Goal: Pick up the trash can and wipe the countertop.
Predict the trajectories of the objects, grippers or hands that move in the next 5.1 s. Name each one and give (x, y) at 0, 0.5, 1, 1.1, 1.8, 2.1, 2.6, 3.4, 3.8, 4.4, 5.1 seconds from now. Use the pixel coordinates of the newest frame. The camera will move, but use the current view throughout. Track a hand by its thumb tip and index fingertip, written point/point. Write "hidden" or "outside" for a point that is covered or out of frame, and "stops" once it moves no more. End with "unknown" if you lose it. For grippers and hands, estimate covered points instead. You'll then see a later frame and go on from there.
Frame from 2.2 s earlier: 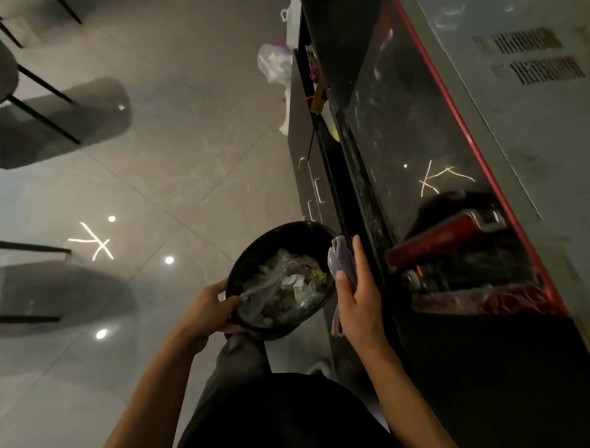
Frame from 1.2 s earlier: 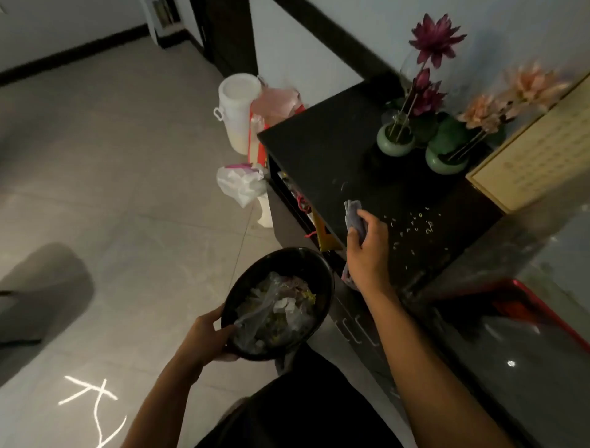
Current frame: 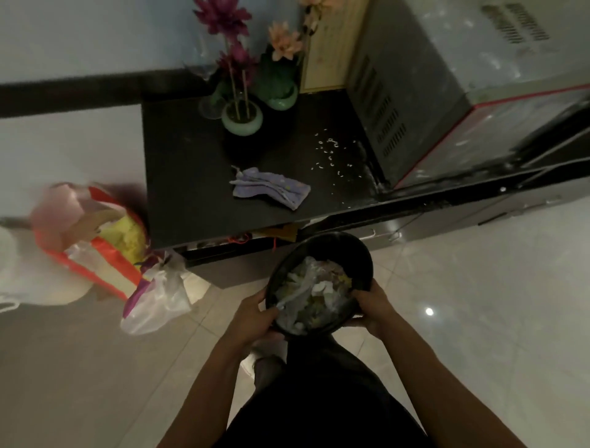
black trash can: (320, 285) (356, 262) (365, 246) (366, 244) (364, 236) (361, 237) (360, 237) (359, 238) (366, 242) stops
purple rag: (270, 188) (270, 188) (283, 188) (287, 187) (326, 119) (327, 140) (340, 181) (356, 193) (372, 212) (334, 137) (373, 188)
left hand: (282, 307)/(281, 283) (302, 237)/(309, 220) (284, 202)/(296, 183) (286, 194)/(296, 178) (316, 119)/(329, 105) (318, 133)/(340, 130) (341, 171)/(355, 168) (356, 179)/(367, 172) (369, 207)/(387, 203) (346, 121)/(350, 117) (376, 184)/(380, 182)
right hand: (346, 293)/(349, 279) (381, 277)/(382, 267) (388, 258)/(392, 249) (389, 256)/(392, 248) (385, 245)/(390, 240) (382, 246)/(388, 241) (381, 248)/(387, 242) (381, 251)/(389, 241) (382, 248)/(389, 242) (389, 253)/(396, 247) (389, 254)/(397, 247)

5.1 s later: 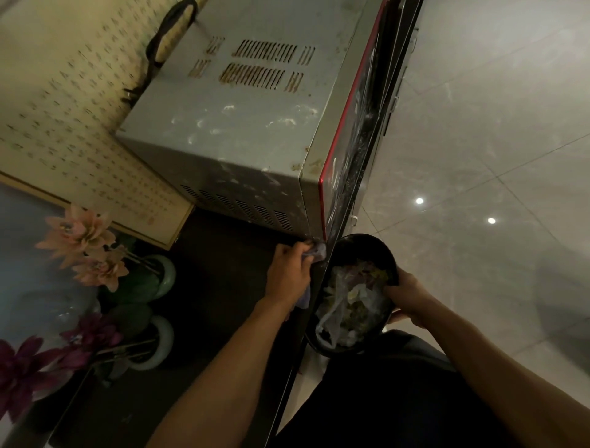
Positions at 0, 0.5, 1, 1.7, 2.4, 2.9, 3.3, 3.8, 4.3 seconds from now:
black trash can: (353, 295) (361, 296) (368, 286) (391, 229) (400, 186) (404, 151) (408, 133) (416, 130) (404, 165)
purple rag: (312, 261) (339, 289) (315, 256) (346, 227) (359, 174) (373, 130) (380, 119) (387, 97) (384, 172)
left hand: (310, 256)/(309, 247) (334, 287)/(335, 270) (319, 261)/(310, 247) (353, 235)/(340, 228) (365, 182)/(355, 179) (380, 136)/(367, 132) (384, 125)/(376, 123) (395, 106)/(385, 101) (389, 177)/(378, 177)
right hand: (383, 290)/(379, 272) (379, 293)/(377, 276) (399, 285)/(395, 270) (415, 206)/(398, 198) (422, 176)/(411, 167) (420, 141)/(410, 137) (422, 118)/(410, 116) (428, 116)/(415, 114) (417, 143)/(399, 143)

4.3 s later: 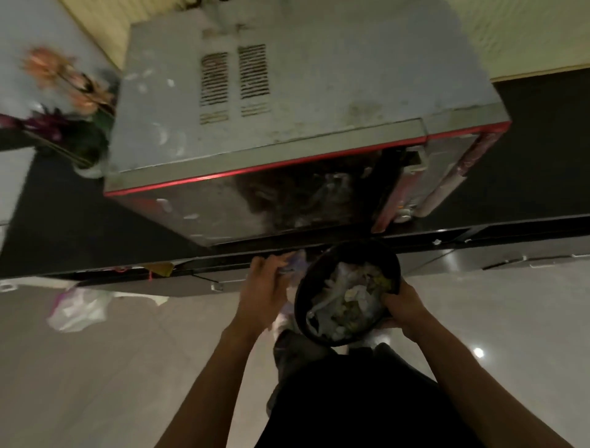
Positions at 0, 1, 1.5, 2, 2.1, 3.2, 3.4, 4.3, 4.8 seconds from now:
black trash can: (348, 293) (293, 294) (300, 294) (325, 322) (327, 334) (279, 325) (278, 305) (259, 326) (219, 374)
purple rag: (293, 269) (211, 256) (280, 256) (297, 301) (292, 319) (219, 253) (224, 252) (222, 317) (175, 419)
left hand: (287, 276)/(286, 265) (209, 263)/(205, 255) (276, 264)/(278, 238) (294, 306)/(291, 298) (288, 324)/(281, 318) (215, 263)/(211, 257) (217, 258)/(215, 255) (218, 322)/(215, 317) (167, 421)/(165, 420)
right hand: (375, 296)/(379, 278) (321, 292)/(331, 274) (327, 292)/(337, 274) (344, 311)/(355, 288) (343, 320)/(355, 296) (315, 325)/(313, 306) (312, 304)/(311, 285) (290, 321)/(292, 300) (243, 374)/(242, 354)

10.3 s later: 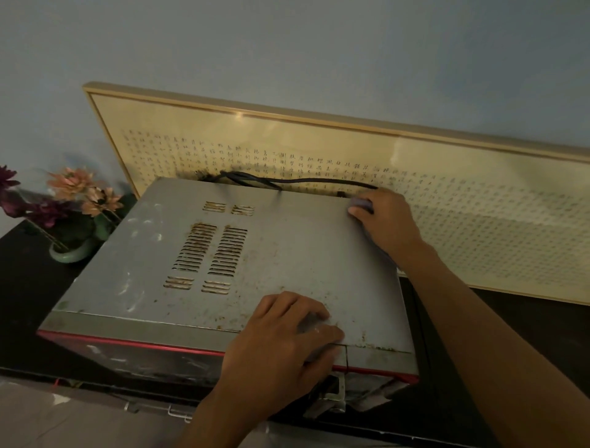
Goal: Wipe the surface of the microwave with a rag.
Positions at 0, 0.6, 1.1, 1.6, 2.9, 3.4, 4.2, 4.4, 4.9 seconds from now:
purple rag: (361, 206) (359, 220) (347, 245) (351, 270) (307, 283) (321, 226) (282, 241) (289, 207) (286, 236)
left hand: (337, 347)/(339, 335) (334, 348)/(338, 334) (335, 349)/(338, 335) (267, 328)/(270, 314) (253, 317)/(264, 310) (261, 319)/(265, 313) (267, 328)/(266, 312) (268, 326)/(266, 313) (250, 331)/(252, 315)
right hand: (352, 206)/(354, 208) (346, 216)/(348, 211) (335, 249)/(334, 232) (343, 271)/(338, 267) (296, 293)/(290, 280) (305, 226)/(307, 215) (274, 249)/(267, 232) (275, 204)/(279, 196) (271, 236)/(272, 223)

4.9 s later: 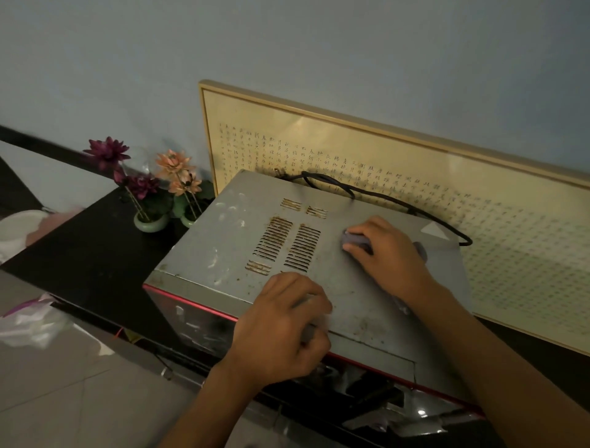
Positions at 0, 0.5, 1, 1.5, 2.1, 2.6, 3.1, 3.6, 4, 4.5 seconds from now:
purple rag: (360, 243) (346, 275) (375, 328) (344, 333) (257, 300) (239, 278) (224, 240) (232, 247) (212, 237) (222, 266)
left hand: (324, 325)/(326, 311) (288, 321)/(285, 314) (375, 347)/(368, 289) (348, 345)/(341, 326) (261, 311)/(260, 293) (231, 286)/(229, 261) (219, 238)/(219, 225) (223, 249)/(224, 231) (203, 236)/(207, 218) (217, 272)/(223, 245)
right hand: (346, 241)/(346, 228) (335, 278)/(331, 261) (391, 304)/(381, 280) (388, 312)/(371, 294) (314, 305)/(311, 285) stops

